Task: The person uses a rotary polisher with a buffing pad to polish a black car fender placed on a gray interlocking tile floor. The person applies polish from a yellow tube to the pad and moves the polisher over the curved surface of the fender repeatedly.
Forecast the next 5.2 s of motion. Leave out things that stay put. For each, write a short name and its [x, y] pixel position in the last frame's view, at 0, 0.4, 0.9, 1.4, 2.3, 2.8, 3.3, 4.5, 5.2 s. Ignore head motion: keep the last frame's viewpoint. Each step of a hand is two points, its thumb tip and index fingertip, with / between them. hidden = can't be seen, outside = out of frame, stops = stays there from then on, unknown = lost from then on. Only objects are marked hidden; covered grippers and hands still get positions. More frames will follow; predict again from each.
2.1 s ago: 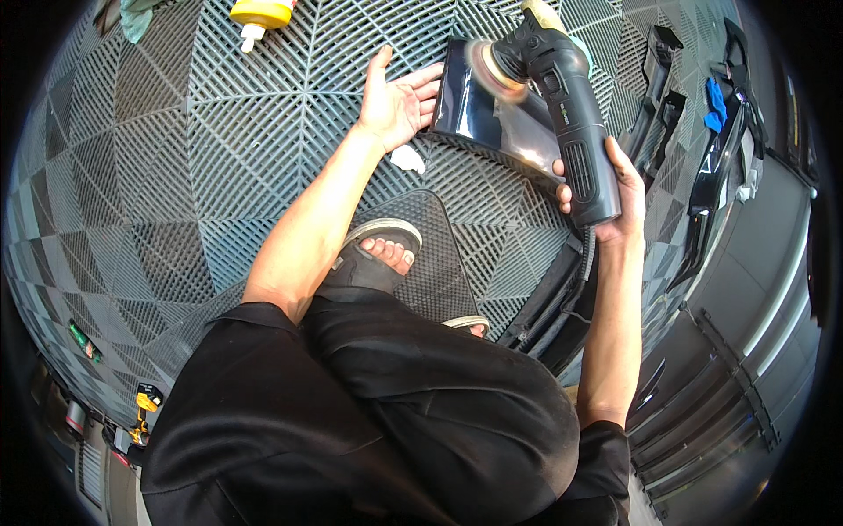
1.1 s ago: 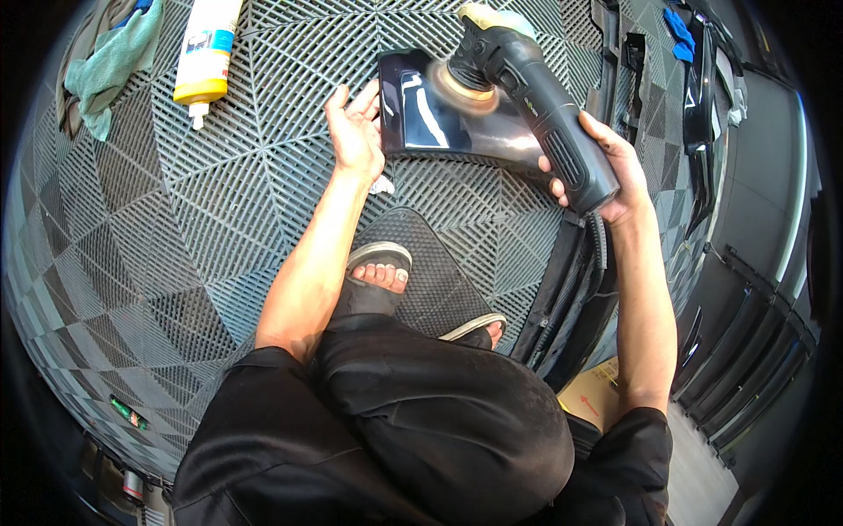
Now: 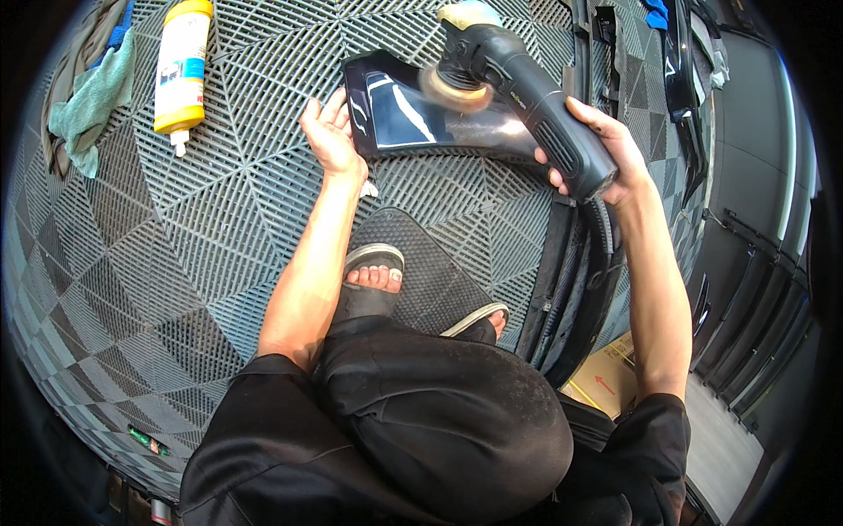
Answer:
black rotary polisher with buffing pad: [524, 96] [534, 103] [569, 111] [583, 118] [604, 117] [626, 122] [637, 128] [637, 161] [630, 168]
left hand: [304, 103]/[346, 89] [306, 102]/[344, 89] [303, 105]/[334, 91] [301, 106]/[326, 92] [295, 104]/[318, 90] [294, 105]/[319, 91] [292, 107]/[313, 93] stops
right hand: [574, 96]/[540, 120] [586, 107]/[550, 127] [614, 122]/[581, 140] [624, 122]/[591, 138] [641, 116]/[613, 135] [655, 117]/[636, 142] [664, 125]/[645, 146] [664, 175]/[640, 176] [658, 192]/[631, 202]

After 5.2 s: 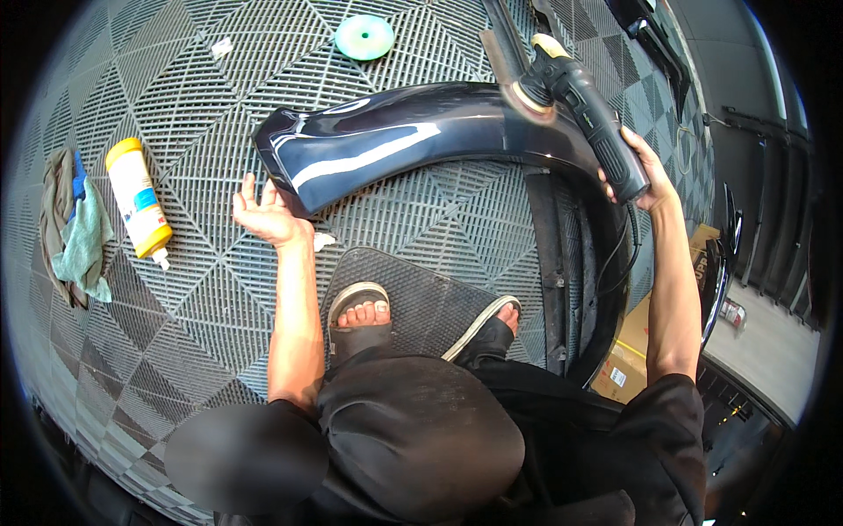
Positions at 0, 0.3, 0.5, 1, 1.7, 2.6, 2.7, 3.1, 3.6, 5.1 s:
black rotary polisher with buffing pad: [585, 110] [576, 111] [566, 108] [596, 113] [629, 140] [632, 164] [629, 162] [619, 154] [602, 144] [498, 113]
right hand: [625, 125]/[600, 148] [616, 121]/[591, 152] [607, 118]/[582, 149] [630, 119]/[608, 144] [653, 143]/[635, 163] [655, 175]/[631, 190] [653, 173]/[628, 189] [644, 167]/[618, 184] [629, 156]/[603, 175] [541, 118]/[519, 153]

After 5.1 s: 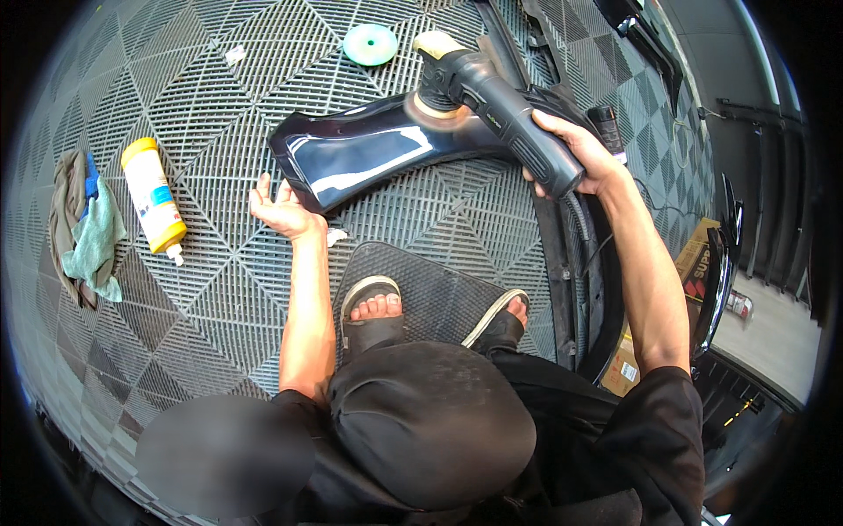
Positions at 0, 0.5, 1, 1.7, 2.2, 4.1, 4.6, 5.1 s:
black rotary polisher with buffing pad: [497, 108] [432, 124] [542, 118] [615, 158] [631, 186] [591, 185] [586, 175] [599, 189]
left hand: [250, 193]/[265, 174] [248, 195]/[264, 177] [241, 197]/[261, 178] [231, 119]/[213, 108] [621, 99]/[621, 95] [609, 105]/[606, 102] [603, 97]/[602, 98] [621, 121]/[617, 121]
right hand: [536, 109]/[518, 144] [462, 123]/[447, 153] [566, 123]/[541, 147] [639, 170]/[614, 184] [659, 201]/[634, 206] [620, 208]/[602, 189] [608, 207]/[592, 186] [611, 222]/[599, 198]

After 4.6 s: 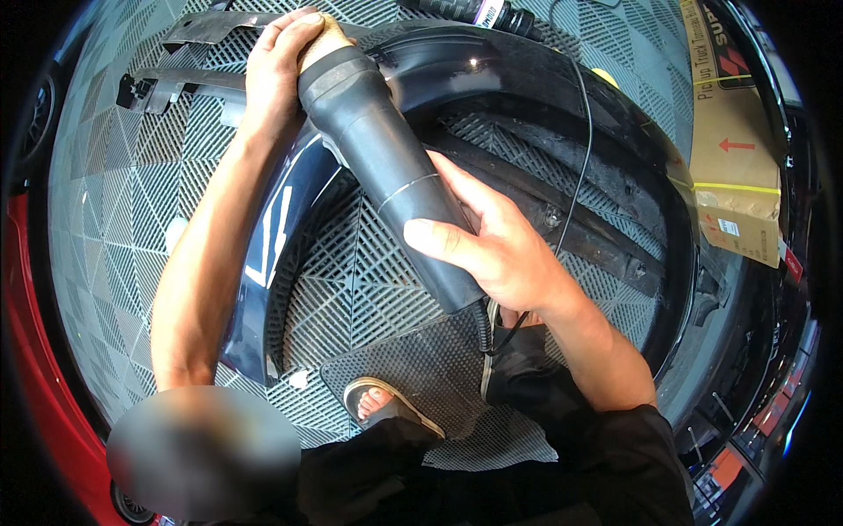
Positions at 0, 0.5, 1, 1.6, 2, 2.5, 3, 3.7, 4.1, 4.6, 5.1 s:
black rotary polisher with buffing pad: [385, 160] [433, 142] [354, 190] [312, 241] [289, 268] [382, 195] [323, 261] [280, 321] [267, 354] [304, 289] [276, 344]
left hand: [310, 26]/[319, 22] [377, 3]/[385, 3] [291, 40]/[306, 44] [235, 103]/[249, 92] [207, 146]/[218, 129] [318, 56]/[329, 45] [242, 128]/[259, 123] [188, 226]/[203, 208] [179, 276]/[192, 261] [214, 179]/[225, 168] [185, 261]/[195, 238]
right hand: [414, 221]/[409, 162] [449, 230]/[447, 154] [380, 291]/[384, 189] [345, 338]/[359, 232] [337, 361]/[341, 259] [394, 316]/[408, 218] [362, 368]/[363, 260] [333, 404]/[326, 313] [330, 418]/[312, 334] [348, 388]/[340, 290] [333, 419]/[320, 333]

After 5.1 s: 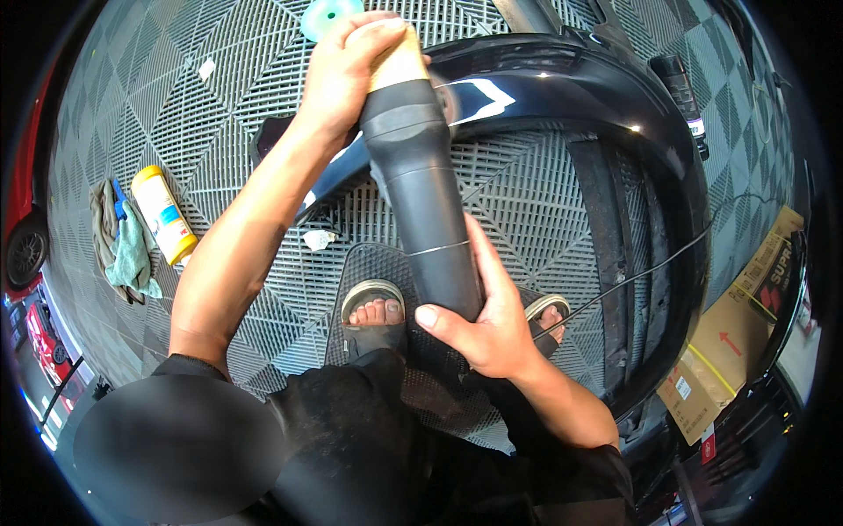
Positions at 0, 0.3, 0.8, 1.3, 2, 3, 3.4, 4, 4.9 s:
black rotary polisher with buffing pad: [419, 188] [367, 207] [333, 230] [409, 186] [290, 253] [290, 258] [326, 216] [272, 243] [499, 167]
left hand: [400, 24]/[405, 21] [325, 52]/[333, 46] [276, 91]/[285, 82] [367, 35]/[378, 40] [215, 145]/[228, 130] [212, 152]/[220, 140] [262, 87]/[272, 80] [193, 146]/[205, 139] [489, 18]/[471, 6]
right hand: [424, 315]/[457, 216] [383, 321]/[421, 221] [369, 338]/[391, 242] [416, 312]/[437, 215] [340, 355]/[352, 258] [340, 352]/[349, 254] [363, 337]/[389, 233] [319, 345]/[334, 248] [477, 303]/[501, 218]

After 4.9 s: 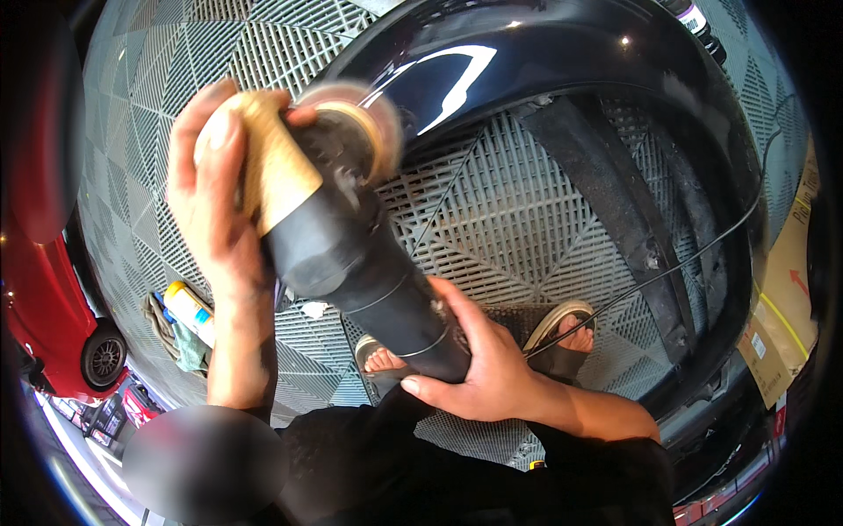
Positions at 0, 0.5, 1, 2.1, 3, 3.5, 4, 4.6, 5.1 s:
black rotary polisher with buffing pad: [358, 263] [492, 219] [506, 214] [720, 187] [607, 158] [656, 161] [716, 200] [442, 200] [575, 184]
left hand: [224, 126]/[237, 91] [546, 32]/outside outside unknown
right hand: [415, 383]/[433, 276] [442, 339]/[487, 254] [462, 349]/[486, 254] [596, 339]/[630, 228] [562, 351]/[587, 230] [601, 357]/[623, 219] [683, 320]/[674, 244] [452, 383]/[488, 255] [556, 353]/[563, 264]

